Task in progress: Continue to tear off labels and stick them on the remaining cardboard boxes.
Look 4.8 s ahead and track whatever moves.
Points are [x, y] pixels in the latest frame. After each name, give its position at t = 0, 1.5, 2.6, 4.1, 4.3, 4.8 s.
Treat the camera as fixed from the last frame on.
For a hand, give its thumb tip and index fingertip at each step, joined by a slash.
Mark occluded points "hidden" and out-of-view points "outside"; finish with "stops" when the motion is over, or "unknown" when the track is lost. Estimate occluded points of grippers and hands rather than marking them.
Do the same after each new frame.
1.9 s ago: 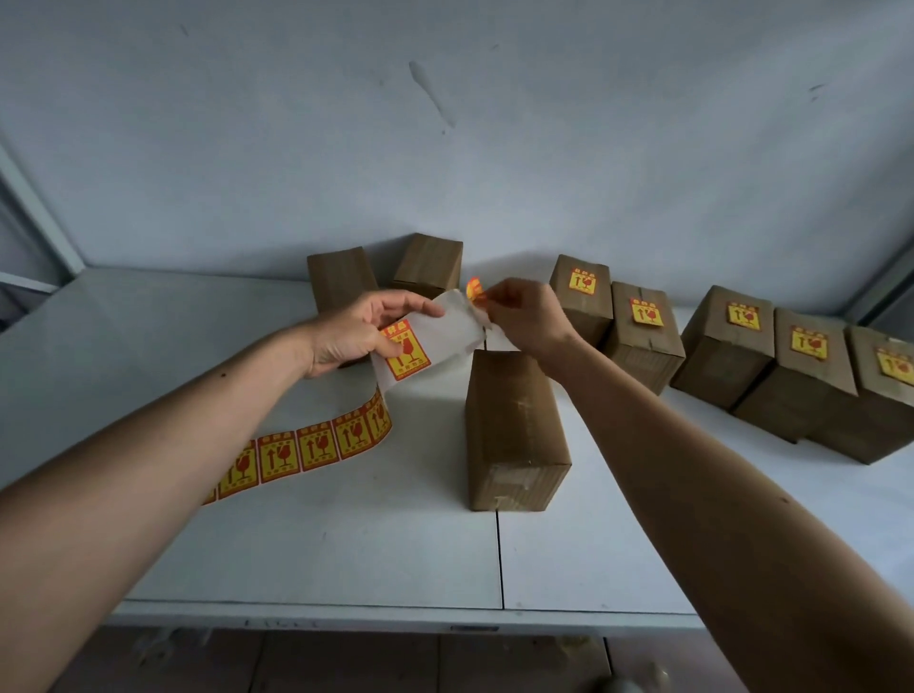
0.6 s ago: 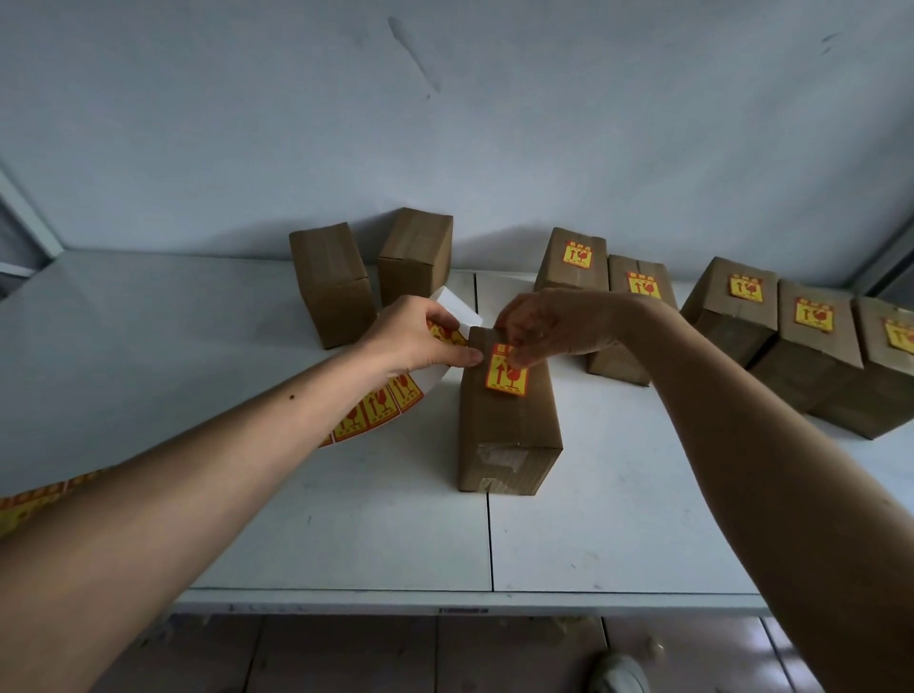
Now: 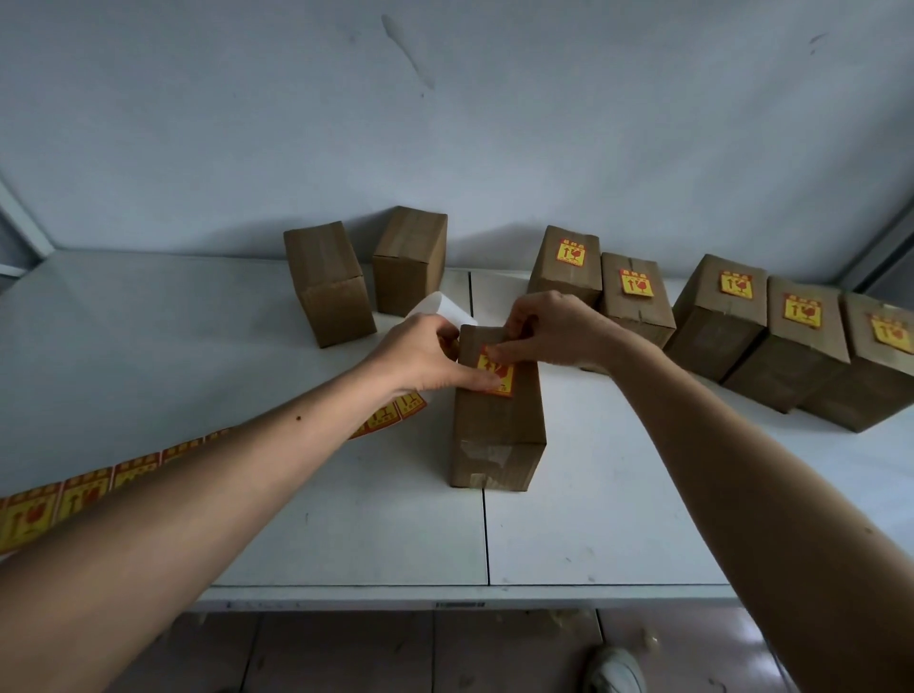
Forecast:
strip of yellow fragile labels: [383, 414] [288, 412] [309, 435] [359, 486] [362, 477] [367, 474]
brown cardboard box: [497, 410] [484, 273] [472, 264] stops
brown cardboard box: [410, 259] [410, 259] [443, 275] [432, 376] stops
yellow fragile label: [496, 374] [497, 240] [489, 242] stops
yellow fragile label: hidden [374, 324] [385, 346] [382, 345] [388, 338] [400, 345]
left hand: [504, 380]/[475, 341] [390, 334]/[386, 279] [403, 359]/[410, 257] [376, 374]/[356, 311] [381, 370]/[356, 303] [391, 374]/[377, 304]
right hand: [489, 351]/[509, 338] [496, 273]/[492, 259] [455, 260]/[481, 259] [405, 360]/[436, 352] [412, 304]/[419, 298] [394, 319]/[399, 317]

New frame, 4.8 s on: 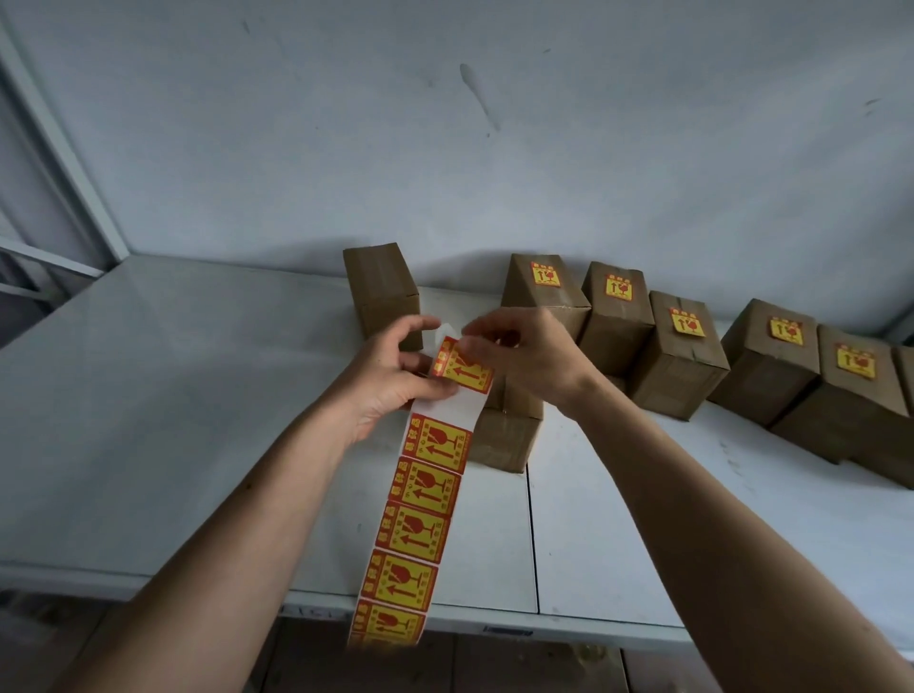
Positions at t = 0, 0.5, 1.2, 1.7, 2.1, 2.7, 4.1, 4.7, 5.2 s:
strip of yellow fragile labels: [426, 489] [394, 464] [416, 490] [417, 495] [417, 496] [416, 502] [375, 449] [389, 448] [357, 455]
yellow fragile label: [464, 366] [518, 336] [511, 347] [510, 358] [507, 358] [507, 358] [480, 272] stops
yellow fragile label: [437, 443] [399, 397] [433, 423] [434, 425] [434, 426] [435, 431] [410, 376] [441, 326] [413, 321]
left hand: [455, 393]/[444, 325] [394, 348]/[433, 323] [487, 352]/[463, 362] [493, 343]/[466, 366] [505, 354]/[463, 374] [497, 352]/[466, 377] [395, 271]/[425, 296] [434, 364]/[434, 346] [410, 355]/[415, 344]
right hand: [463, 341]/[464, 340] [528, 324]/[534, 327] [523, 332]/[543, 335] [522, 336]/[534, 339] [517, 335]/[546, 341] [504, 363]/[535, 364] [451, 283]/[447, 316] [471, 285]/[490, 273] [414, 305]/[414, 293]

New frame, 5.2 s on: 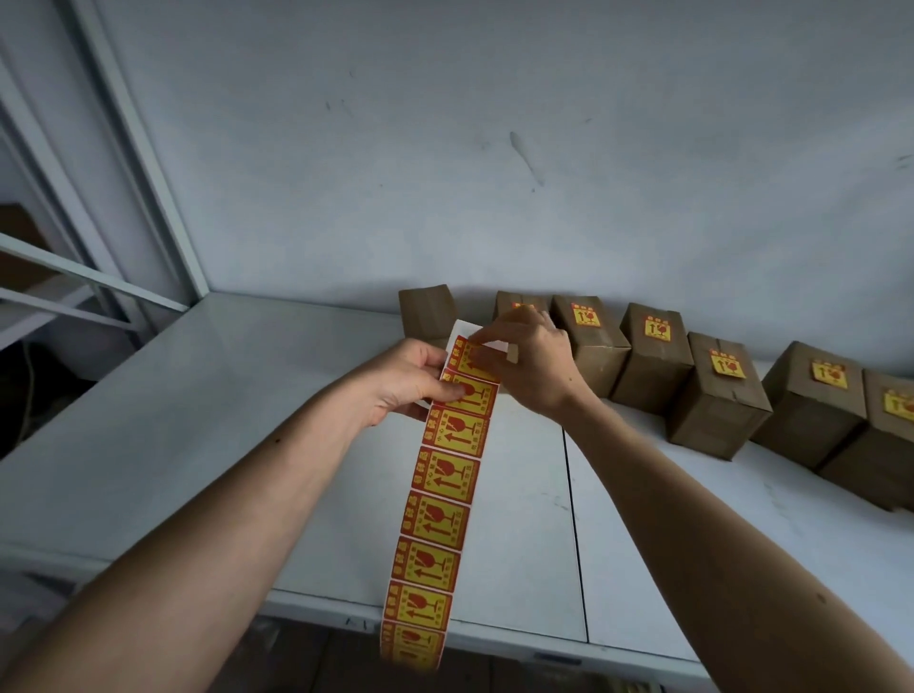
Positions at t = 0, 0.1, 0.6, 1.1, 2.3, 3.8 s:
strip of yellow fragile labels: [444, 479] [434, 478] [413, 484] [381, 478] [291, 425] [291, 425]
brown cardboard box: [428, 314] [428, 314] [428, 314] [428, 314] [428, 314] [458, 435]
yellow fragile label: [471, 360] [466, 357] [460, 366] [465, 312] [430, 336] [461, 403]
left hand: [468, 391]/[472, 381] [464, 392]/[469, 378] [451, 399]/[461, 381] [409, 368]/[402, 341] [382, 309]/[388, 328] [424, 380]/[427, 367]
right hand: [472, 347]/[471, 335] [465, 342]/[466, 330] [452, 352]/[448, 334] [484, 308]/[490, 310] [444, 325]/[448, 329] [466, 384]/[471, 364]

